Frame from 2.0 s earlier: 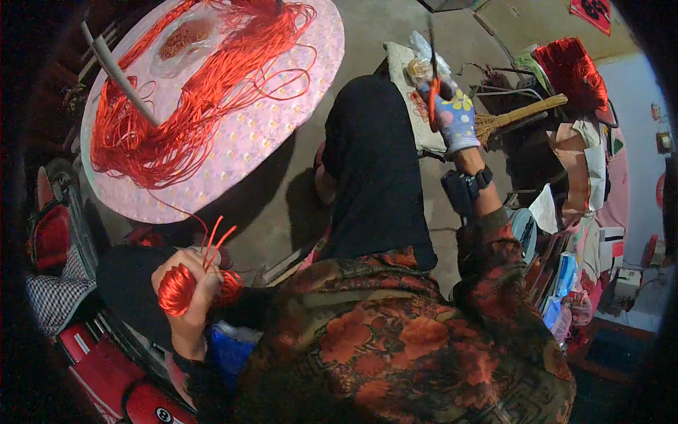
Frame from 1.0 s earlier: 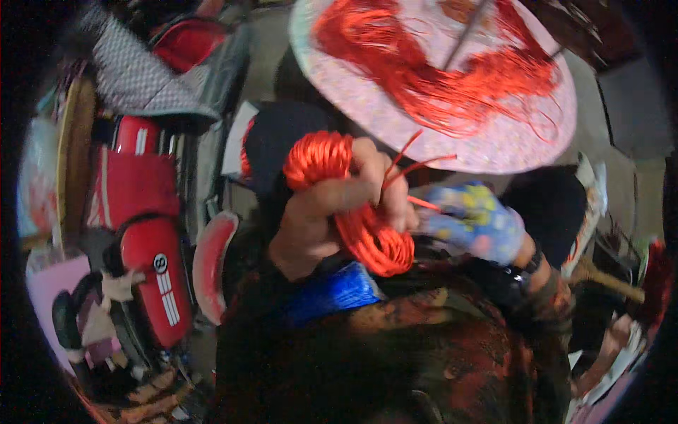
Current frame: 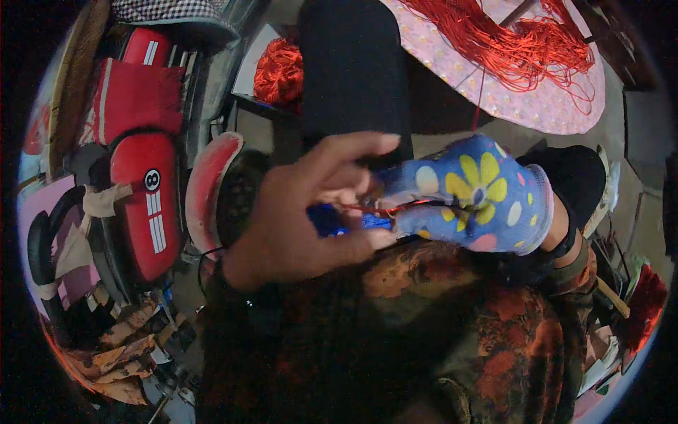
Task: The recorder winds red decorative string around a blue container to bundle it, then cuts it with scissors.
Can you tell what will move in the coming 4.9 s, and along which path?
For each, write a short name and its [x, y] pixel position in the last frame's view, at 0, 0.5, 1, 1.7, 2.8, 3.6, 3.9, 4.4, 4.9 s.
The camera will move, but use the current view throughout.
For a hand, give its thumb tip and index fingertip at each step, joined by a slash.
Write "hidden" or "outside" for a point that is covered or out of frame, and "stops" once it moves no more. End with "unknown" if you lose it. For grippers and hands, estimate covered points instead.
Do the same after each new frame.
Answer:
blue plastic container: [347, 219] [358, 214] [448, 196] [432, 199] [428, 92] [446, 188] [276, 251] [446, 214] [446, 198]
large loose hank of red string: [509, 48] [499, 39] [465, 16] [496, 28] [530, 42] [522, 64] [499, 51] [525, 45] [542, 53]
round pink turntable with pegs: [503, 53] [503, 53] [503, 53] [492, 27] [494, 38] [488, 49] [482, 46] [498, 38] [506, 28]
left hand: [377, 231]/[379, 146] [341, 233]/[312, 189] [411, 214]/[416, 160] [413, 201]/[414, 164] [415, 109]/[393, 79] [440, 181]/[432, 156] [341, 158]/[383, 165] [431, 181]/[428, 132] [427, 185]/[431, 161]
right hand: [421, 234]/[390, 200] [420, 219]/[400, 199] [464, 190]/[455, 164] [460, 141]/[459, 130] [488, 194]/[486, 185] [487, 172]/[482, 156] [496, 148]/[484, 143] [501, 147]/[491, 135] [491, 159]/[488, 147]

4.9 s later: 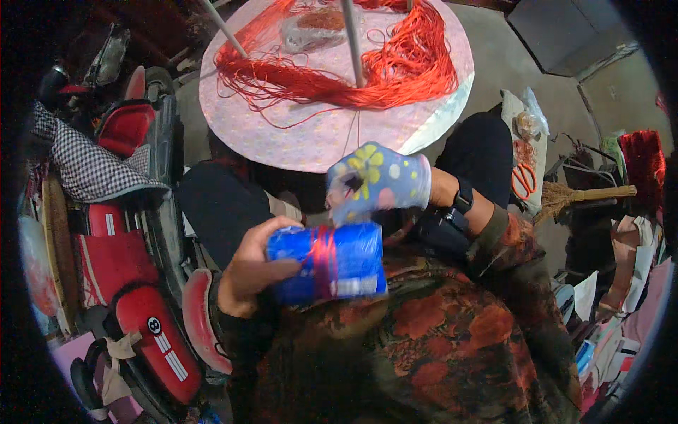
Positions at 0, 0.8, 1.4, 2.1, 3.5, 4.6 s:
blue plastic container: [326, 262] [319, 263] [322, 260] [247, 215] [331, 251] [248, 184]
large loose hank of red string: [350, 83] [331, 87] [324, 73] [342, 74] [329, 88] [342, 91]
round pink turntable with pegs: [337, 72] [331, 56] [337, 56] [345, 58] [337, 72] [337, 69]
left hand: [300, 264]/[303, 241] [297, 266]/[287, 236] [296, 266]/[292, 232] [197, 236]/[226, 197] [311, 254]/[305, 226] [222, 212]/[223, 189]
right hand: [340, 213]/[337, 204] [326, 231]/[330, 217] [330, 209]/[326, 204] [350, 210]/[348, 208] [339, 221]/[339, 207] [357, 236]/[350, 225]

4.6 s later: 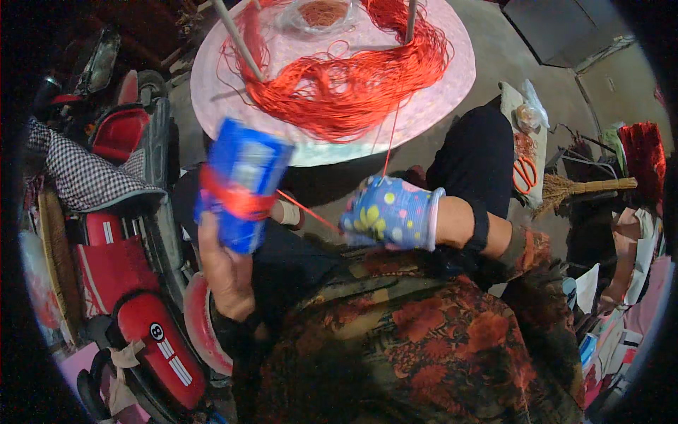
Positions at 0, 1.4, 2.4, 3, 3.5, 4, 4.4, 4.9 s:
blue plastic container: [244, 185] [275, 214] [282, 223] [284, 184] [274, 196] [334, 269] [207, 192] [295, 256]
large loose hank of red string: [339, 87] [343, 72] [327, 91] [326, 85] [332, 83] [333, 92] [325, 95] [309, 90]
round pink turntable with pegs: [334, 64] [339, 61] [338, 70] [333, 77] [325, 80] [324, 85] [324, 81] [319, 86]
left hand: [218, 216]/[218, 191] [243, 226]/[248, 200] [247, 240]/[261, 210] [255, 201]/[253, 184] [239, 212]/[259, 183] [292, 256]/[321, 231] [180, 233]/[205, 184] [268, 245]/[269, 199]
right hand: [358, 237]/[350, 225] [356, 233]/[350, 228] [354, 234]/[352, 234] [361, 235]/[359, 228] [353, 213]/[346, 205] [336, 191]/[338, 183] [361, 206]/[358, 203] [348, 204]/[344, 202]

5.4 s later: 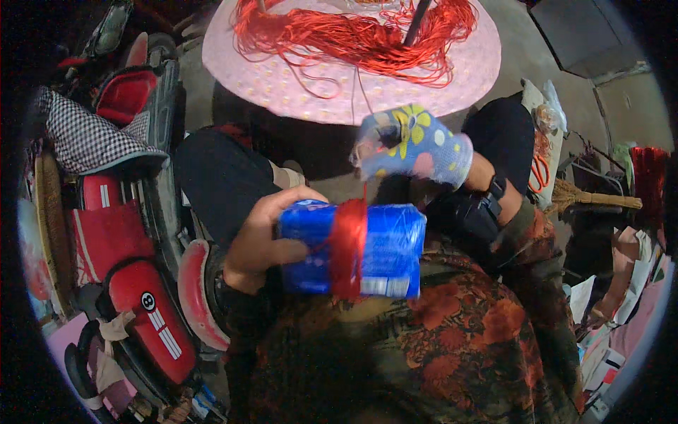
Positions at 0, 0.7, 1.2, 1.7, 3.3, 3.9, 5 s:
blue plastic container: [352, 250] [304, 179] [318, 227] [332, 255] [308, 175] [348, 255] [351, 229]
large loose hank of red string: [355, 42] [354, 64] [350, 72] [332, 70] [371, 66] [333, 59] [351, 10]
round pink turntable with pegs: [352, 48] [344, 63] [344, 67] [347, 66] [346, 68] [346, 65] outside
left hand: [314, 254]/[325, 206] [246, 188]/[274, 155] [265, 197]/[284, 174] [290, 238]/[309, 198] [231, 187]/[278, 159] [304, 236]/[326, 213] [321, 220]/[320, 195]
right hand: [362, 169]/[362, 163] [369, 205]/[369, 202] [369, 175]/[364, 173] [365, 155]/[363, 153] [370, 204]/[366, 196] [362, 155]/[362, 147] [367, 192]/[361, 184]

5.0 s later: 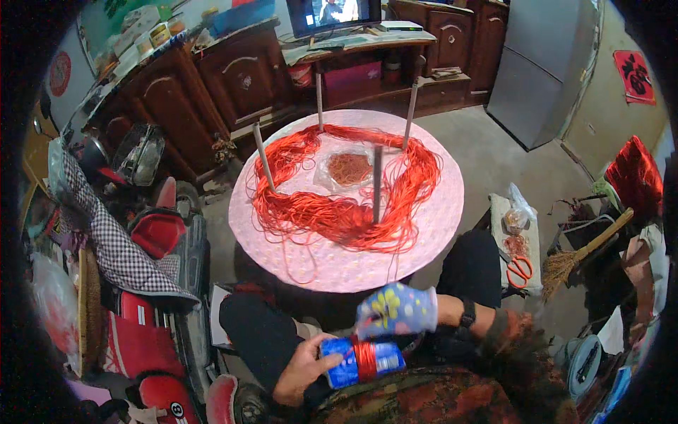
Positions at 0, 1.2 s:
large loose hank of red string: [341, 210] [348, 225]
right hand: [367, 334]/[364, 330] [363, 321]/[368, 318]

